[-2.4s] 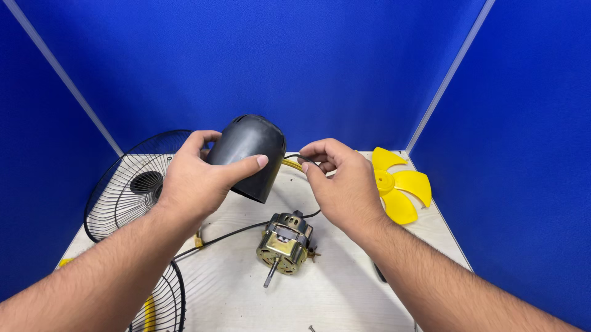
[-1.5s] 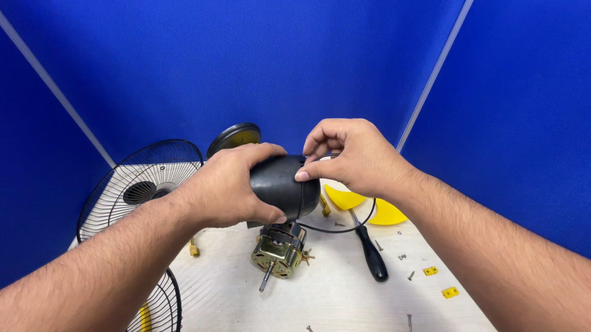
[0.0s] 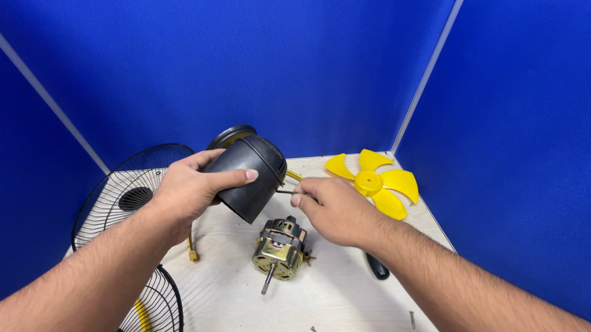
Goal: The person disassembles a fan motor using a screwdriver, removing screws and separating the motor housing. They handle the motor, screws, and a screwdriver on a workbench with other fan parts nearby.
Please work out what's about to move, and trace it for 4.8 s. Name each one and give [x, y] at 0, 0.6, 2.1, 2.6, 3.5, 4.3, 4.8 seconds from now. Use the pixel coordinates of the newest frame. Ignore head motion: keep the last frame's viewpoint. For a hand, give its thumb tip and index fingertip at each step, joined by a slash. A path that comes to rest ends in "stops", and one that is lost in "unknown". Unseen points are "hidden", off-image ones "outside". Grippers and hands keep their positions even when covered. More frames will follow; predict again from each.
black motor housing with cord: [248, 177] [278, 192] [279, 188] [272, 185] [280, 181] [274, 195] [263, 192]
left hand: [251, 175]/[231, 156] [290, 210]/[270, 167] [294, 219]/[272, 151] [280, 217]/[265, 151] [284, 217]/[284, 145] [282, 230]/[270, 160] [277, 221]/[253, 157]
right hand: [294, 199]/[300, 207] [290, 178]/[300, 175] [314, 160]/[310, 161] [303, 171]/[296, 178] [312, 158]/[323, 182] [286, 181]/[301, 177] [278, 191]/[287, 186]

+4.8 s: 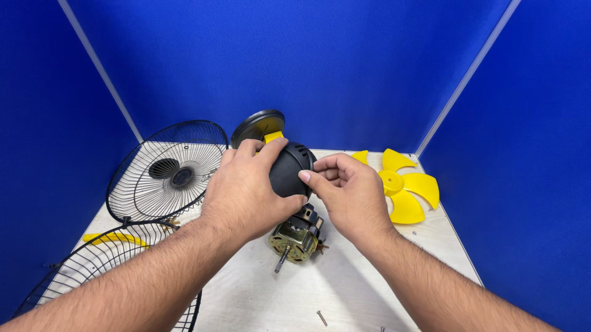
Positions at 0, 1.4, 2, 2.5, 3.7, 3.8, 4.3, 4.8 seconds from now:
black motor housing with cord: [287, 173] [307, 190] [317, 163] [361, 127] [333, 157] stops
left hand: [299, 204]/[282, 138] [318, 220]/[303, 153] [328, 177]/[302, 126] [322, 160]/[310, 127] [292, 185]/[286, 179] [290, 188]/[285, 183] [292, 231]/[284, 214] [300, 242]/[282, 222]
right hand: [302, 175]/[310, 171] [326, 164]/[317, 171] [335, 152]/[332, 152] [359, 132]/[397, 112] [329, 173]/[334, 154] [328, 178]/[333, 159] [310, 232]/[315, 215] [319, 249]/[323, 222]

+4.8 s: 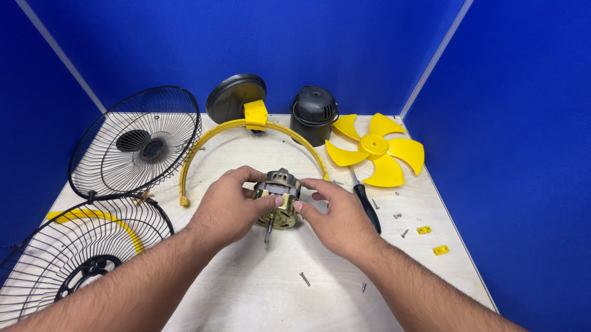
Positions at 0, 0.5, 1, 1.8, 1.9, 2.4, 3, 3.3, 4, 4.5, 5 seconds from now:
metal fan motor: [278, 199] [277, 197] [276, 196] [274, 195] [274, 195] [260, 186] [260, 184] [257, 184] [265, 181] stops
black-handled screwdriver: [363, 199] [363, 197] [366, 201] [383, 187] [375, 190] [339, 195] [330, 201] [334, 194] [335, 191] [335, 197] [331, 211]
left hand: [278, 201]/[260, 182] [282, 201]/[255, 184] [284, 201]/[260, 173] [286, 209]/[260, 164] [284, 209]/[259, 164] [269, 199]/[242, 167] [266, 196]/[240, 168] [240, 196]/[254, 149] [279, 192]/[252, 161] [260, 195]/[268, 153] [260, 193]/[256, 155]
right hand: [297, 207]/[302, 181] [361, 207]/[371, 192] [370, 215]/[384, 199] [383, 189]/[382, 199] [379, 189]/[371, 197] [336, 198]/[337, 213] [324, 205]/[329, 220] [329, 198]/[333, 214] [328, 196]/[333, 211] [326, 200]/[331, 215] [324, 217]/[331, 225]

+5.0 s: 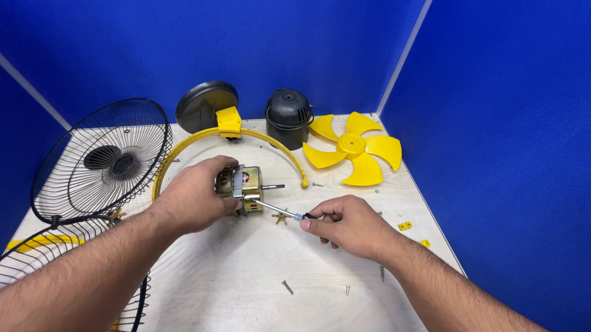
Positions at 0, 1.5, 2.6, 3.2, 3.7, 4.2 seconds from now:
metal fan motor: [239, 189] [242, 188] [246, 181] stops
black-handled screwdriver: [307, 219] [301, 215] [302, 207] [302, 206] [301, 205] [296, 206]
left hand: [236, 205]/[231, 166] [240, 204]/[224, 195] [241, 202]/[227, 187] stops
right hand: [303, 225]/[312, 232] [298, 224]/[304, 226] [296, 221]/[301, 211] [297, 218]/[303, 213] [293, 220]/[299, 201] [298, 215]/[293, 200]

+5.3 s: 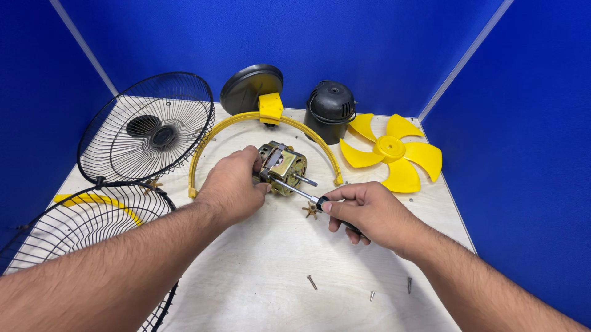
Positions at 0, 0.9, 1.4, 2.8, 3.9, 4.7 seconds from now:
black-handled screwdriver: [324, 204] [327, 206] [328, 205] [330, 195] [335, 196] [333, 200]
left hand: [265, 188]/[257, 170] [272, 200]/[275, 145] [275, 200]/[277, 145] [280, 199]/[274, 146] [282, 197]/[276, 144] [276, 193]/[267, 140]
right hand: [324, 206]/[322, 208] [327, 203]/[325, 212] [329, 204]/[323, 210] [337, 210]/[334, 188] [338, 202]/[349, 208] [328, 213]/[343, 205]

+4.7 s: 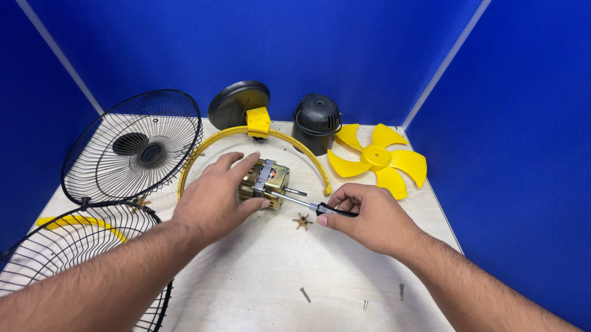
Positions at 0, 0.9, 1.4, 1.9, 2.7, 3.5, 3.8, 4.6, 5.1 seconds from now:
black-handled screwdriver: [323, 209] [322, 210] [326, 202] [325, 209] [325, 202] [326, 199] stops
left hand: [266, 205]/[256, 153] [254, 205]/[250, 189] [266, 203]/[248, 191] [264, 199]/[254, 191] [263, 198]/[251, 187] [262, 198]/[249, 186] stops
right hand: [319, 223]/[334, 214] [326, 221]/[328, 207] [353, 186]/[345, 189] [340, 209]/[338, 210] [354, 193]/[352, 203] [361, 191]/[362, 186] [354, 190]/[361, 181] [351, 181]/[360, 191] [349, 195]/[356, 182]

